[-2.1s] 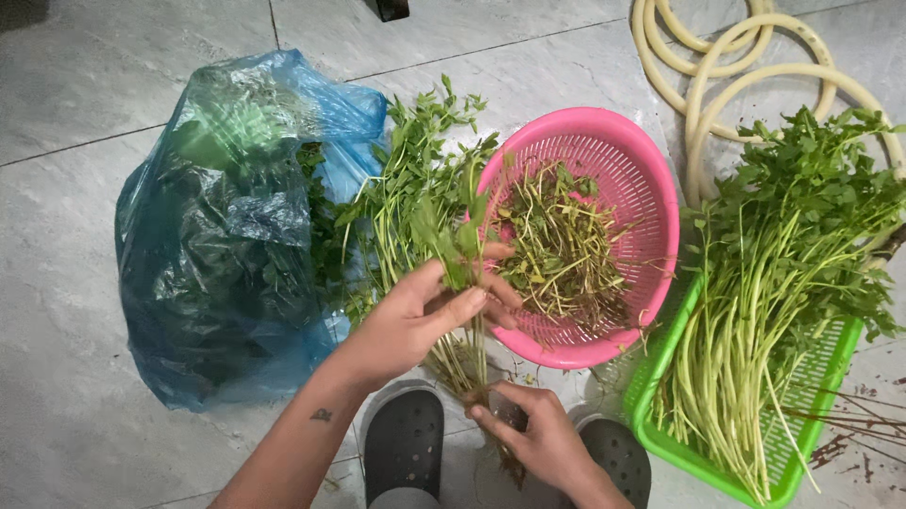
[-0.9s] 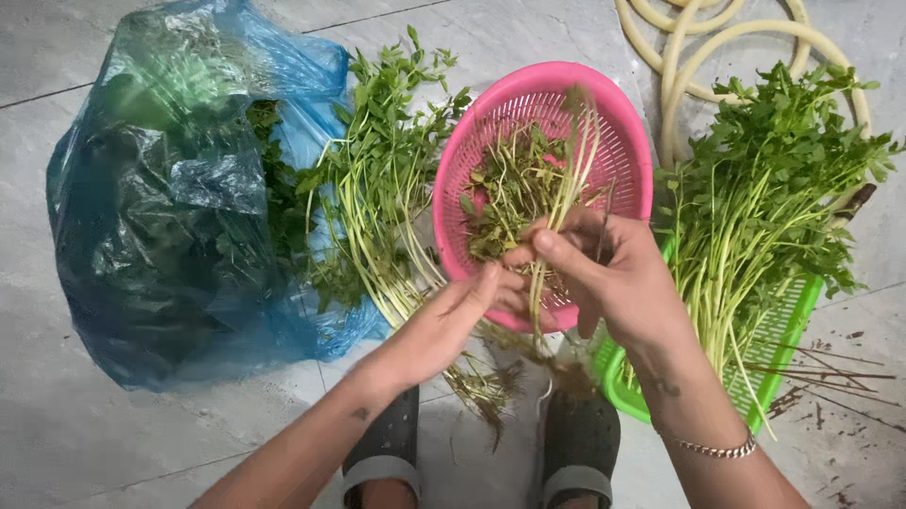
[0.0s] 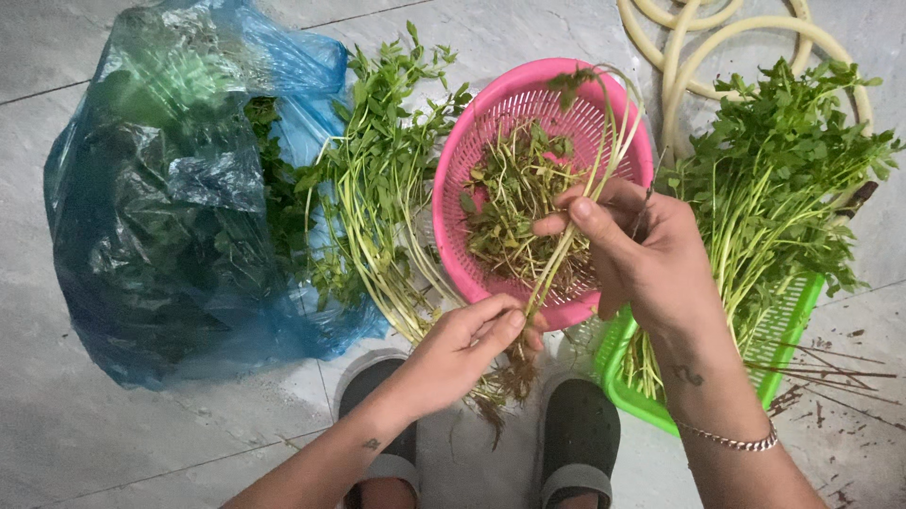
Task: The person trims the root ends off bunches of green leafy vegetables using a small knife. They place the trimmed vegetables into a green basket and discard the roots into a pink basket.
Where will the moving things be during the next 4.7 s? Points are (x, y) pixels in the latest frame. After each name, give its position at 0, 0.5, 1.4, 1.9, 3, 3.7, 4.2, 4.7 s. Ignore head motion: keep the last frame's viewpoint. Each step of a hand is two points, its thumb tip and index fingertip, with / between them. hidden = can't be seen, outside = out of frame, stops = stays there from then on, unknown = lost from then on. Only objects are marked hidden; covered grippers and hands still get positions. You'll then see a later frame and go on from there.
small knife with wooden handle: (638, 226) (648, 210) (675, 195) (679, 195) (765, 387) (491, 419) (477, 346) (485, 357)
small bunch of leafy green stalks: (583, 206) (598, 183) (635, 147) (655, 133) (739, 276) hidden hidden hidden
left hand: (523, 320)/(540, 330) (537, 300)/(557, 297) (550, 273)/(569, 264) (541, 254)/(551, 263) (488, 303)/(499, 288) (413, 314)/(415, 317) (418, 337)/(423, 332) (428, 339)/(433, 338)
right hand: (575, 200)/(559, 215) (580, 189)/(565, 196) (603, 159)/(591, 158) (609, 164)/(594, 168) (742, 375)/(756, 365) (494, 441)/(478, 409) (477, 365)/(494, 332) (477, 374)/(481, 335)

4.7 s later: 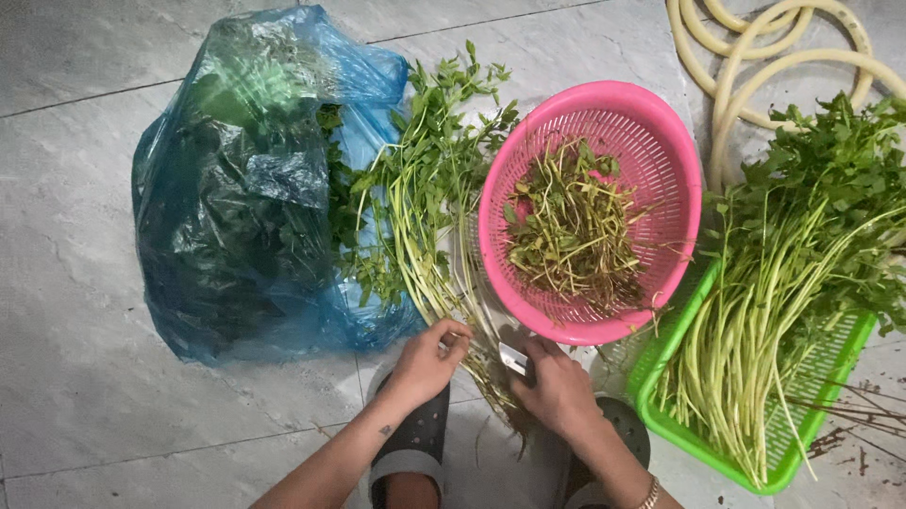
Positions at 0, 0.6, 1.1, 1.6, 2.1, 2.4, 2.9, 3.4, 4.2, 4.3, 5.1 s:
small knife with wooden handle: (520, 365) (519, 368) (531, 371) (580, 364) (616, 364) (610, 364) (596, 305) (626, 267) (641, 232) (643, 232) (653, 227)
small bunch of leafy green stalks: (464, 262) (463, 273) (474, 269) (485, 251) (523, 255) (533, 253) (547, 259) (581, 231) (597, 209) (600, 209) (610, 207)
left hand: (466, 341)/(471, 341) (469, 330)/(465, 327) (482, 309)/(501, 290) (498, 266)/(513, 258) (520, 293)/(539, 287) (550, 323)/(564, 312) (559, 343)/(559, 341) (547, 302)/(565, 311) (550, 323)/(548, 314) (550, 320)/(547, 312) (542, 332)/(548, 309)
right hand: (511, 381)/(517, 343) (501, 387)/(497, 335) (492, 395)/(500, 381) (519, 369)/(519, 357) (556, 349)/(546, 342) (557, 357)/(552, 345) (543, 294)/(547, 319) (564, 252)/(574, 275) (580, 227)/(595, 244) (581, 229)/(595, 242) (591, 218)/(609, 242)

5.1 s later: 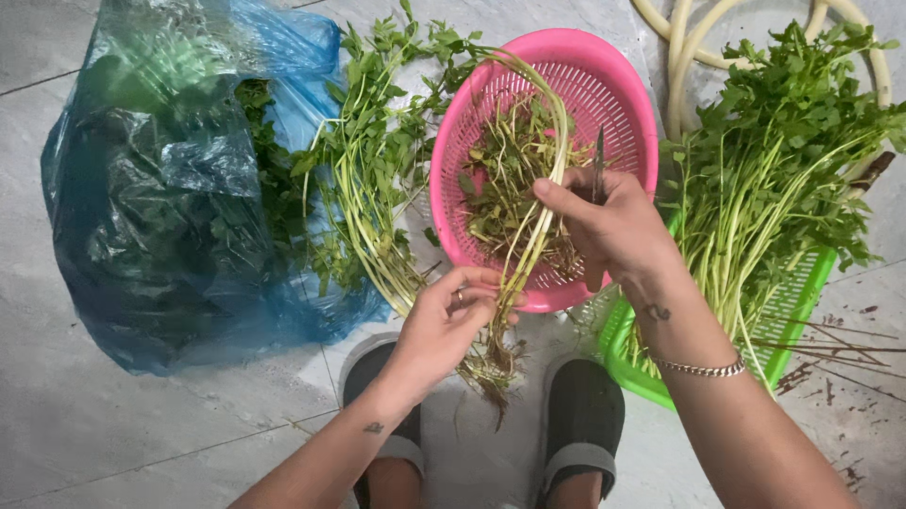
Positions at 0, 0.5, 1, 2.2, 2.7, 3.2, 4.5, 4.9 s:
small knife with wooden handle: (599, 187) (599, 182) (608, 178) (613, 171) (615, 152) (599, 157) (627, 148) (630, 142)
small bunch of leafy green stalks: (558, 170) (559, 165) (567, 160) (574, 145) (574, 130) (566, 125) (594, 103) (595, 95)
left hand: (499, 307)/(505, 283) (506, 288)/(503, 274) (506, 275)/(506, 268) (506, 255)/(518, 255) (535, 230)/(538, 225) (535, 230)/(541, 234) (557, 207)/(549, 205) (553, 209)/(552, 207)
right hand: (534, 184)/(555, 207) (536, 180)/(554, 206) (551, 173)/(560, 191) (554, 160)/(560, 182) (542, 144)/(555, 166) (533, 150)/(550, 164) (546, 146)/(562, 154) (551, 141)/(564, 154)

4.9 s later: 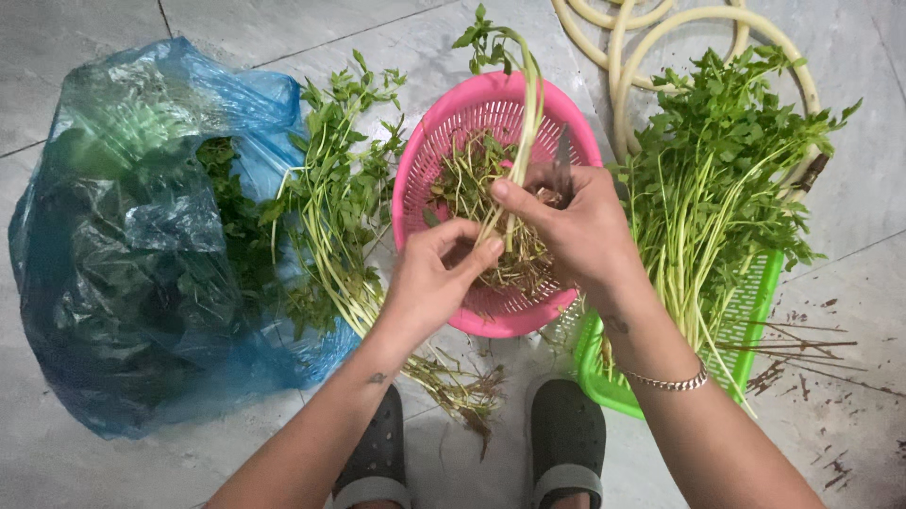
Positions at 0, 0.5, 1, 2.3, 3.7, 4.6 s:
small knife with wooden handle: (562, 178) (630, 194) outside (728, 412) (459, 363) (454, 332)
small bunch of leafy green stalks: (527, 139) (592, 118) (892, 150) (671, 278) hidden hidden
left hand: (502, 244)/(502, 241) (474, 270)/(466, 270) (448, 277)/(468, 231) (464, 293)/(457, 270) (365, 348)/(355, 375) (411, 335)/(411, 337)
right hand: (490, 183)/(506, 192) (544, 209)/(563, 217) (777, 274)/(773, 261) (695, 424)/(728, 436) (446, 375)/(455, 351) (442, 346)/(456, 326)

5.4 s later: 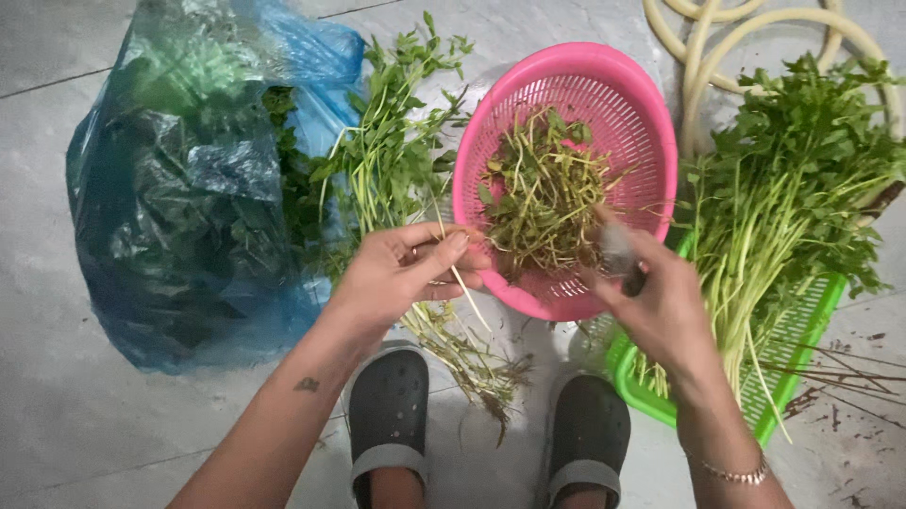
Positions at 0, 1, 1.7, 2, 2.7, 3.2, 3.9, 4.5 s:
small knife with wooden handle: (620, 262) (584, 340) (617, 282) (622, 313) (734, 426) (827, 459) (689, 346) (589, 135)
thin green stem with a few leaves: (450, 262) (491, 245) (480, 248) (500, 253) (652, 266) (771, 325) hidden hidden
left hand: (463, 240)/(480, 235) (492, 234)/(506, 221) (493, 239)/(504, 223) (529, 254)/(533, 227) (689, 238)/(697, 240) (850, 308)/(808, 241) (413, 303)/(407, 315) (413, 321)/(415, 315)
right hand: (578, 278)/(589, 215) (593, 304)/(557, 246) (570, 278)/(551, 255) (565, 309)/(563, 323) (693, 403)/(687, 419) (783, 432)/(771, 460) (632, 353)/(647, 317) (568, 153)/(593, 158)

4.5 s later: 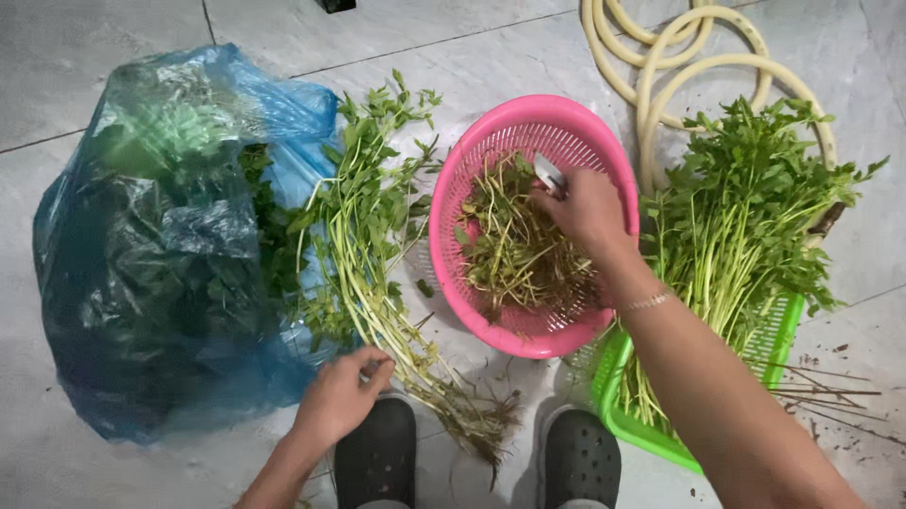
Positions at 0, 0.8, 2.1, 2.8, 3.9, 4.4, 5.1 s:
small knife with wooden handle: (551, 178) (547, 164) (465, 405) (451, 400) (441, 412) (516, 317) (553, 288)
single pale bent stalk: (306, 212) (306, 212) (306, 212) (306, 212) (317, 233) (459, 324) (513, 309)
left hand: (392, 367)/(394, 361) (396, 371)/(403, 364) (396, 349)/(394, 374) (383, 314)/(402, 317) (322, 264)/(303, 243) (465, 334)/(437, 323) (522, 386)/(517, 368)
right hand: (532, 195)/(556, 198) (523, 184)/(544, 187) (452, 430)/(451, 406) (418, 412)/(430, 428) (418, 428)/(427, 421) (477, 314)/(458, 307) (497, 268)/(483, 274)

